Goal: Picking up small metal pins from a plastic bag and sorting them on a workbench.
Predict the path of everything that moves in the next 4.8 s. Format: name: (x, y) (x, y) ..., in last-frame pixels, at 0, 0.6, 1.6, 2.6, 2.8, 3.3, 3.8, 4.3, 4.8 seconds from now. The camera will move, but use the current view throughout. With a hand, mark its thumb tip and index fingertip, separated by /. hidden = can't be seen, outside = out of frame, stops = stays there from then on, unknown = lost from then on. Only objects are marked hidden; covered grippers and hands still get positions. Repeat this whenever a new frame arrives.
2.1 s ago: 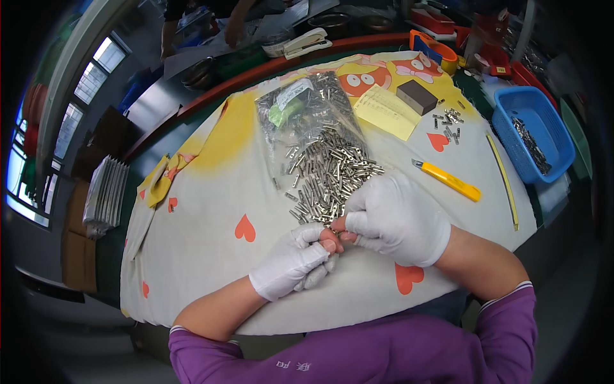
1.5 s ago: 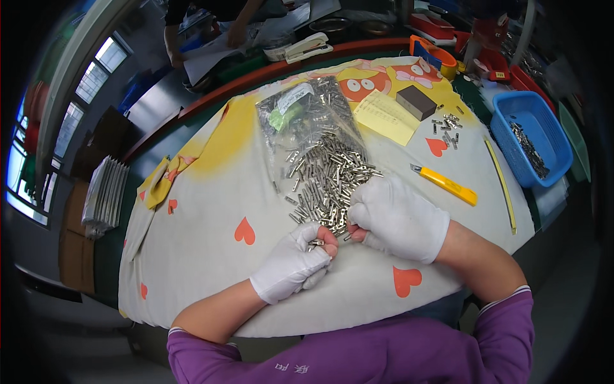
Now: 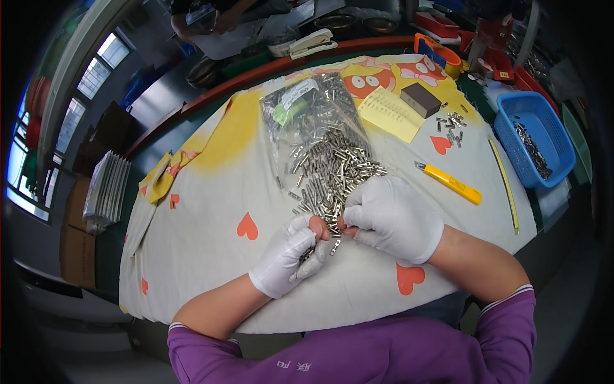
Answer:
left hand: (319, 227)/(327, 238) (328, 229)/(327, 234) (325, 227)/(331, 248) (331, 230)/(329, 236) (339, 240)/(336, 242) (331, 236)/(333, 244) (332, 235)/(335, 244) stops
right hand: (354, 232)/(356, 223) (356, 235)/(362, 225) (352, 235)/(355, 223) (353, 231)/(359, 221) (350, 238)/(358, 226) (353, 238)/(360, 225) (352, 234)/(359, 225) (352, 235)/(358, 226) (346, 241)/(344, 233)

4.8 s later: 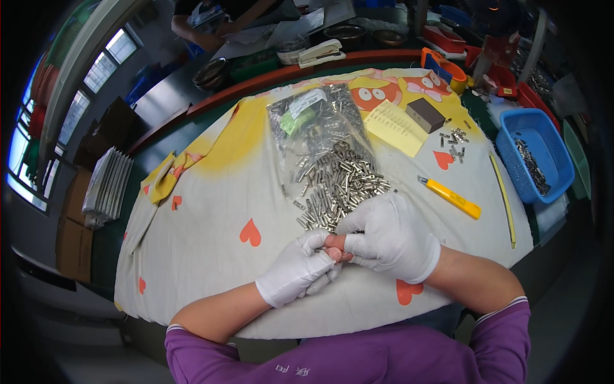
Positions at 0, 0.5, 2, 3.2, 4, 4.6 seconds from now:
left hand: (336, 242)/(340, 257) (327, 244)/(331, 247) (328, 237)/(336, 260) (332, 246)/(335, 255) (332, 238)/(334, 253) (333, 237)/(329, 247)
right hand: (348, 251)/(346, 243) (362, 242)/(369, 235) (355, 244)/(359, 237) (357, 250)/(361, 238) (356, 237)/(359, 232) (359, 242)/(365, 236)

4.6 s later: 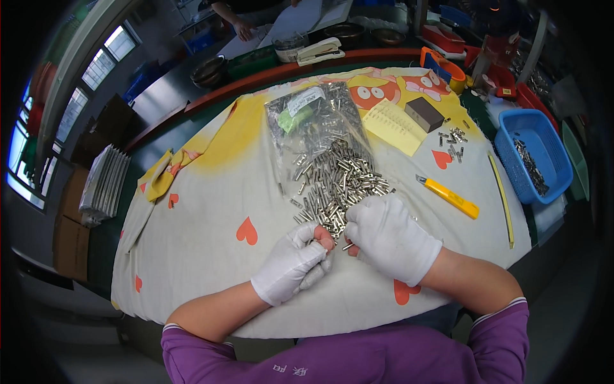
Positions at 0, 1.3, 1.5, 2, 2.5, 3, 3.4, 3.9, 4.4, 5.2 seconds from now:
handful of small metal pins: hidden hidden (316, 268) (313, 265) (310, 262) (307, 259) (307, 262) stops
small silver metal pin: hidden hidden hidden hidden hidden hidden hidden (339, 254) (342, 245) (342, 240)
left hand: (330, 237)/(327, 247) (329, 237)/(332, 253) (326, 231)/(332, 253) (329, 243)/(330, 249) (330, 239)/(331, 247) (316, 238)/(322, 243) (319, 230)/(325, 239) (320, 233)/(323, 238) (331, 243)/(327, 244) (329, 244)/(329, 249)
right hand: (357, 242)/(363, 235) (354, 243)/(357, 233) (356, 242)/(357, 233) (353, 246)/(358, 237) (356, 242)/(358, 237) (359, 230)/(355, 224) (354, 244)/(358, 234) (355, 251)/(362, 240) (360, 239)/(364, 232) (359, 241)/(363, 231)

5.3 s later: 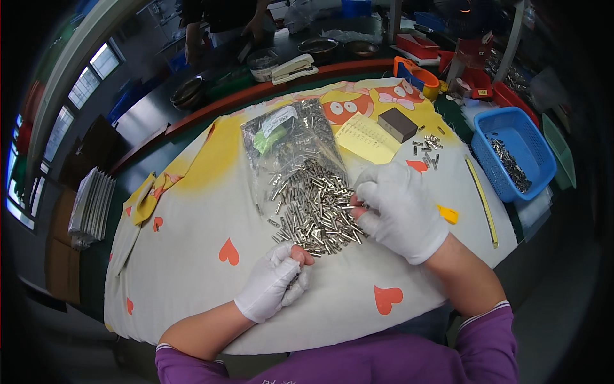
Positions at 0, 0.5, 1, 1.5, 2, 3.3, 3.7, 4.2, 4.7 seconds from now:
handful of small metal pins: (292, 281) (282, 268) (259, 246) (269, 255) hidden hidden (288, 278) (279, 272) (283, 276)
left hand: (301, 250)/(307, 262) (280, 237)/(298, 252) (248, 217)/(264, 227) (261, 221)/(276, 233) (307, 252)/(303, 257) (300, 252)/(303, 260) (295, 244)/(306, 263) (286, 238)/(297, 258) (293, 243)/(299, 255)
right hand: (365, 209)/(370, 202) (419, 142)/(424, 137) (302, 271)/(297, 256) (350, 258)/(347, 250) (339, 253)/(345, 244) (324, 252)/(327, 242) (323, 251)/(325, 240) (324, 256)/(330, 249) (335, 260)/(337, 248)

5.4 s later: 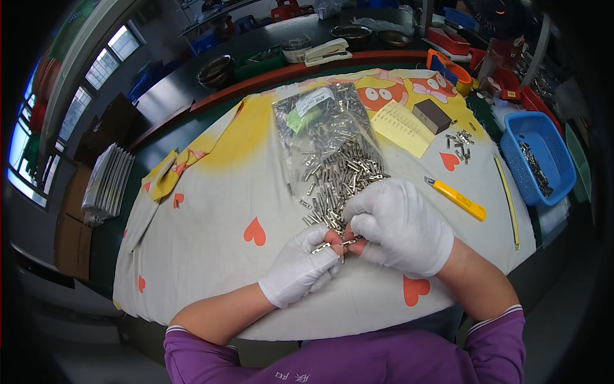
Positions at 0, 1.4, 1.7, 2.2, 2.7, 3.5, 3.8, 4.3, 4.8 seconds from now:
left hand: (342, 246)/(339, 248) (331, 232)/(337, 240) (324, 224)/(333, 235) (324, 226)/(330, 235) (333, 228)/(334, 235) (330, 226)/(331, 233) (338, 237)/(334, 240) (335, 239)/(334, 242) (331, 227)/(336, 244)
right hand: (358, 247)/(369, 232) (464, 150)/(466, 146) (400, 193)/(401, 185) (362, 246)/(361, 239) (363, 233)/(366, 227) (364, 252)/(368, 245) (361, 243)/(368, 231) (358, 241)/(366, 228) (355, 239)/(366, 227)

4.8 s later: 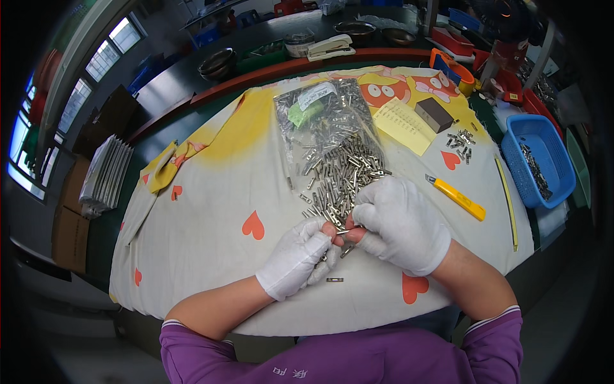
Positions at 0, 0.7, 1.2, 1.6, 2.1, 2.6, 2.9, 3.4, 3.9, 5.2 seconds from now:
handful of small metal pins: (321, 259) hidden hidden hidden (319, 259) (320, 258) (320, 256) (309, 247) (312, 251) (319, 257)
small silver metal pin: (335, 279) (335, 279) (335, 279) (335, 279) (335, 279) (335, 279) (335, 279) (335, 279) (339, 247) (339, 233)
small silver metal pin: (347, 252) (347, 252) (348, 248) (346, 239) (342, 233) (340, 235) (339, 234) hidden hidden hidden
left hand: (331, 222)/(335, 239) (328, 218)/(334, 240) (331, 223)/(328, 234) (338, 237)/(335, 237) (331, 229)/(333, 238) (330, 223)/(335, 242) (329, 223)/(335, 242) (315, 211)/(324, 231) (322, 215)/(329, 227) (327, 222)/(333, 240)
right hand: (355, 235)/(367, 223) (357, 239)/(363, 232) (365, 244)/(369, 236) (363, 238)/(367, 230) (358, 234)/(362, 223) (355, 234)/(361, 221) (355, 234)/(360, 223) (349, 264)/(359, 248) (354, 245)/(363, 240) (351, 233)/(357, 223)

